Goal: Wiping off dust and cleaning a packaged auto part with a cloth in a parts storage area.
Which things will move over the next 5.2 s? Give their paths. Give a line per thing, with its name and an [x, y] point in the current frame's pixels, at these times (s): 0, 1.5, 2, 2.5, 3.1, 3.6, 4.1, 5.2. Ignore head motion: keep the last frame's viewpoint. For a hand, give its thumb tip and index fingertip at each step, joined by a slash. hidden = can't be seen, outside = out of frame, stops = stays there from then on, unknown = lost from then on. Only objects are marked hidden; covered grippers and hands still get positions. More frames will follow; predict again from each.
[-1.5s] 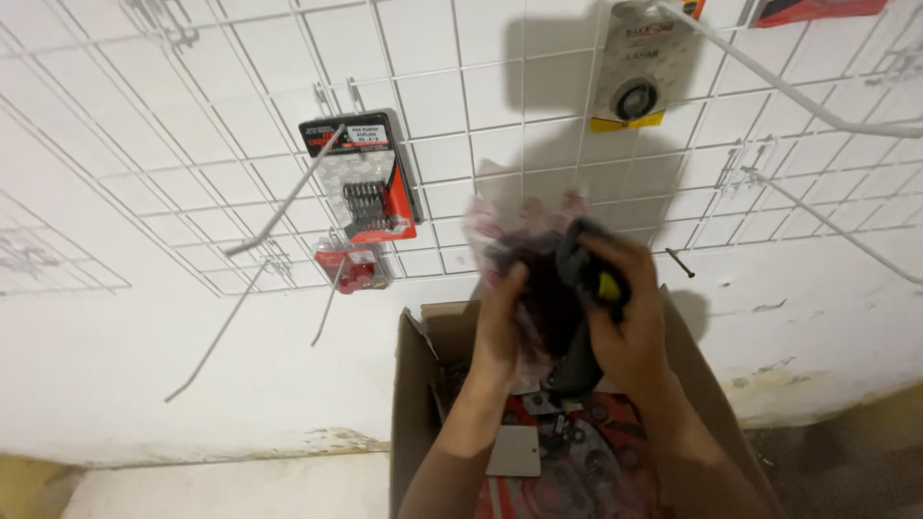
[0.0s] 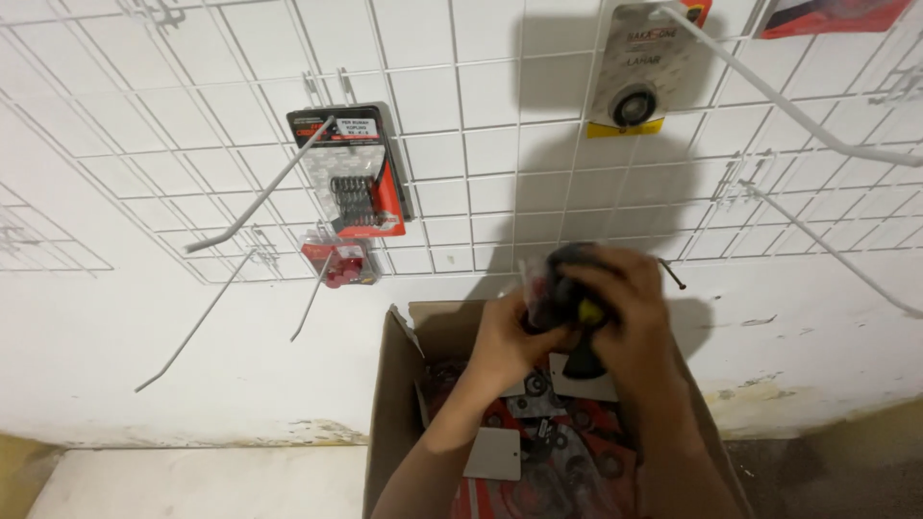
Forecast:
black auto part in clear plastic bag: [545, 296] [531, 285] [509, 274] [472, 273] [494, 296] [515, 303] [507, 272] [539, 297]
dark grey cloth with yellow tag: [584, 306] [579, 297] [595, 301] [543, 322] [563, 326] [577, 316] [547, 313] [612, 342]
left hand: [562, 336]/[556, 319] [550, 311]/[534, 240] [532, 284]/[508, 269] [484, 265]/[460, 248] [518, 281]/[500, 256] [532, 281]/[518, 259] [523, 270]/[497, 250] [530, 278]/[531, 268]
right hand: [584, 316]/[551, 276] [579, 305]/[554, 265] [590, 298]/[586, 261] [545, 326]/[523, 292] [566, 337]/[545, 298] [561, 317]/[552, 280] [554, 313]/[529, 279] [560, 316]/[583, 288]

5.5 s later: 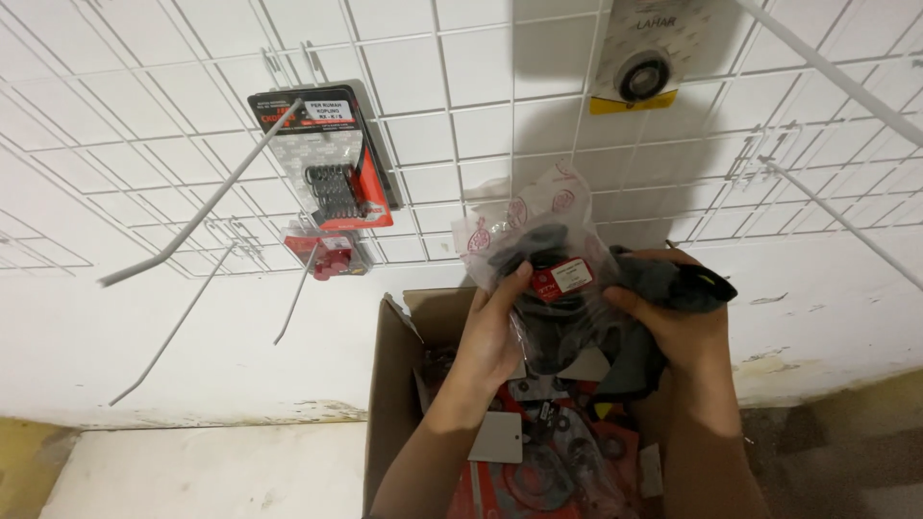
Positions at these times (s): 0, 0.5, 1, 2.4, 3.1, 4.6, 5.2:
black auto part in clear plastic bag: [545, 277] [513, 241] [518, 261] [521, 268] [476, 262] [497, 242] [566, 266]
dark grey cloth with yellow tag: [646, 310] [539, 307] [562, 307] [581, 309] [565, 335] [531, 328] [550, 327]
left hand: [533, 263]/[531, 245] [505, 248]/[519, 226] [475, 253]/[509, 234] [460, 248]/[512, 240] [412, 255]/[460, 233] [499, 261]/[479, 230] [552, 296]/[560, 277]
right hand: [596, 294]/[624, 262] [526, 325]/[530, 268] [558, 285]/[553, 257] [568, 282]/[569, 254] [550, 302]/[558, 284] [533, 323]/[530, 285] [532, 343]/[533, 299]

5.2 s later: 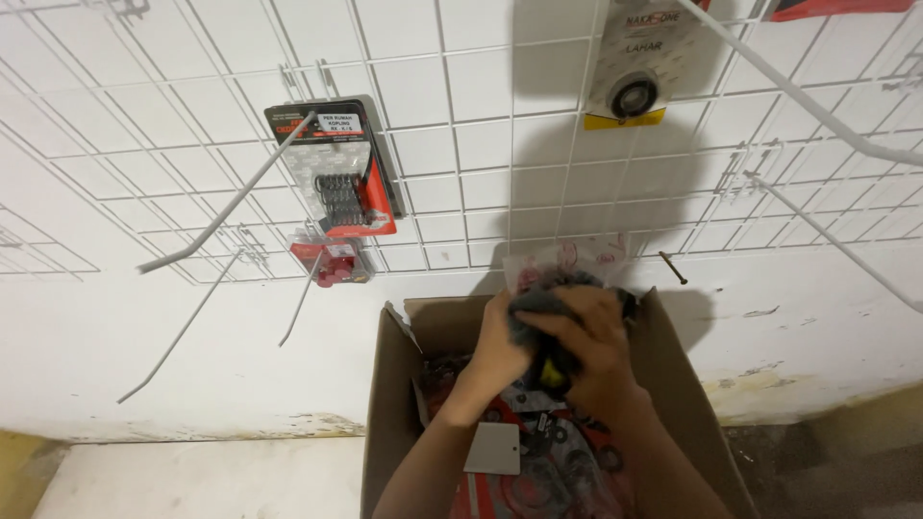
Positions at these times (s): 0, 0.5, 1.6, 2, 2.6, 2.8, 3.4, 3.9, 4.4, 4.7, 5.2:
black auto part in clear plastic bag: [560, 274] [558, 300] [545, 290] [557, 289] [533, 307] [532, 308] [556, 286] [506, 280] [521, 256] [485, 271] [478, 284]
dark grey cloth with yellow tag: [545, 332] [601, 303] [580, 311] [598, 304] [613, 303] [603, 327] [624, 322] [553, 322] [518, 316] [506, 345] [555, 357]
left hand: [547, 302]/[554, 284] [566, 309]/[582, 278] [548, 312]/[563, 276] [550, 308]/[572, 269] [516, 278]/[538, 259] [507, 275]/[525, 250] [577, 300]/[527, 264] [478, 275]/[504, 256] [488, 284]/[499, 252] [452, 277]/[492, 261] [432, 265]/[474, 242]
right hand: [528, 347]/[529, 305] [591, 290]/[590, 268] [585, 309]/[584, 276] [590, 298]/[595, 275] [630, 276]/[630, 269] [589, 297]/[594, 270] [588, 296]/[613, 285] [532, 338]/[533, 291] [499, 333]/[491, 295] [493, 371]/[482, 321] [545, 369]/[530, 315]

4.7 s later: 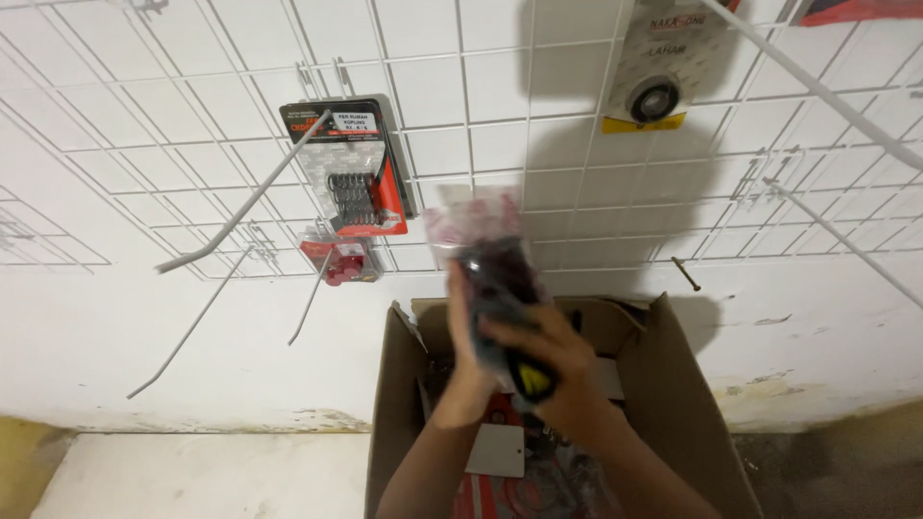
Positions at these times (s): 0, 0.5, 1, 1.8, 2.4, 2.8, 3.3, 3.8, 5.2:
black auto part in clear plastic bag: [493, 271] [486, 283] [519, 276] [538, 300] [531, 302] [541, 310] [548, 315] [544, 298] [486, 280]
dark grey cloth with yellow tag: [513, 346] [564, 359] [564, 305] [587, 317] [588, 317] [607, 310] [606, 325] [577, 331] [555, 338]
left hand: [460, 276]/[501, 261] [441, 263]/[482, 241] [495, 257]/[515, 238] [562, 319]/[555, 266] [556, 322]/[553, 279] [560, 334]/[561, 294] [572, 342]/[567, 297] [572, 336]/[574, 291] [488, 269]/[469, 247]
right hand: [499, 371]/[490, 322] [552, 371]/[538, 316] [540, 316]/[539, 267] [571, 318]/[565, 287] [583, 310]/[572, 284] [600, 314]/[587, 288] [585, 344]/[579, 309] [570, 351]/[551, 316] [547, 334]/[537, 315]

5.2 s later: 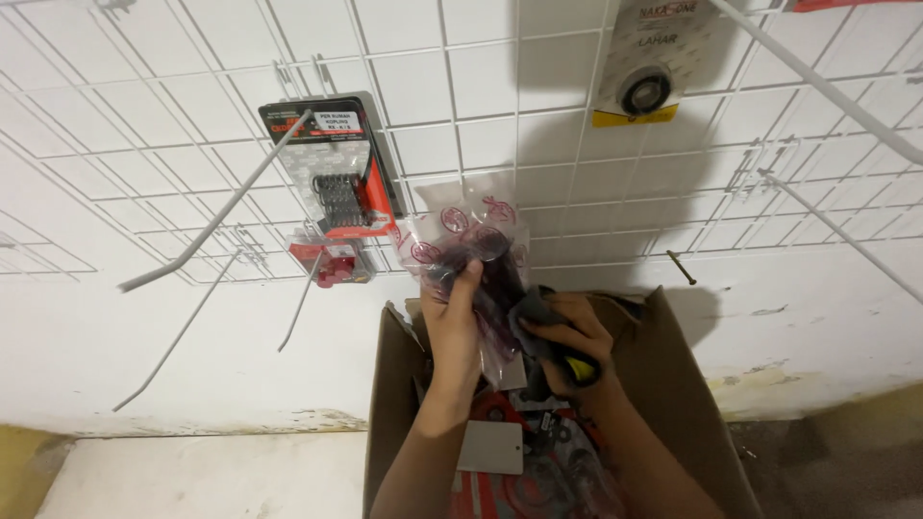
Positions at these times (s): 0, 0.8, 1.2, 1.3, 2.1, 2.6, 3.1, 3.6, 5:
black auto part in clear plastic bag: [479, 281] [488, 268] [495, 267] [480, 274] [500, 269] [481, 285] [482, 295] [478, 275] [550, 296]
dark grey cloth with yellow tag: [548, 339] [549, 335] [553, 331] [547, 346] [523, 351] [548, 349] [561, 332] [576, 321] [597, 302]
left hand: [480, 270]/[462, 248] [510, 274]/[470, 248] [510, 274]/[467, 243] [483, 265]/[439, 241] [473, 276]/[495, 259] [463, 252]/[486, 252] [462, 252]/[489, 263] [489, 253]/[473, 250] [573, 317]/[562, 272]
right hand: [540, 334]/[530, 316] [543, 319]/[536, 300] [537, 318]/[535, 292] [531, 335]/[532, 311] [524, 384]/[516, 342] [526, 387]/[529, 387] [541, 360]/[541, 341] [572, 290]/[602, 290] [582, 292]/[586, 278]

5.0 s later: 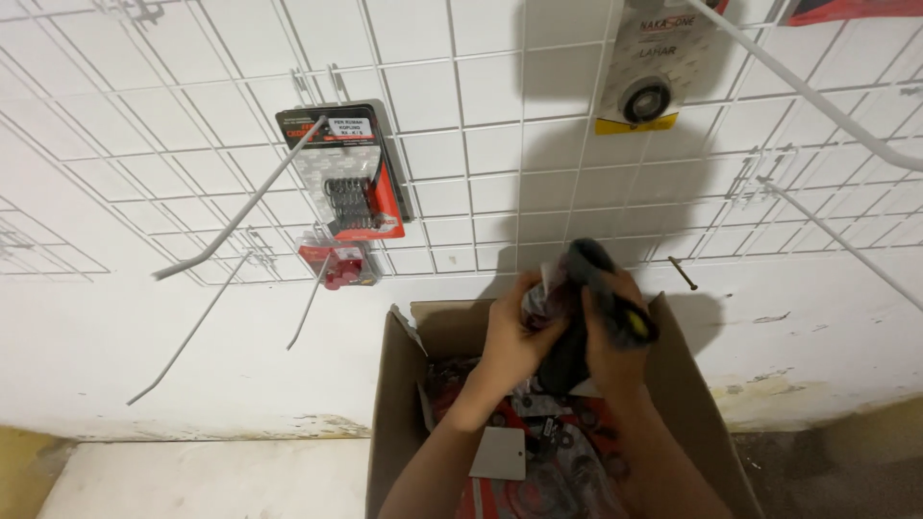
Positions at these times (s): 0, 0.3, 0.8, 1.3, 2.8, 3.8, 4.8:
black auto part in clear plastic bag: [545, 300] [534, 305] [538, 306] [539, 304] [528, 313] [576, 314] [543, 339]
dark grey cloth with yellow tag: [591, 306] [580, 319] [584, 305] [580, 310] [572, 326] [588, 382] [618, 338]
left hand: [567, 321]/[556, 277] [560, 323]/[556, 282] [561, 324]/[552, 280] [561, 316]/[548, 275] [553, 323]/[549, 283] [550, 311]/[530, 253] [520, 276]/[522, 265]
right hand: [576, 296]/[580, 283] [562, 318]/[569, 300] [571, 297]/[577, 295] [566, 285]/[578, 288] [542, 317]/[545, 309] [595, 313]/[600, 294] [581, 328]/[590, 310]

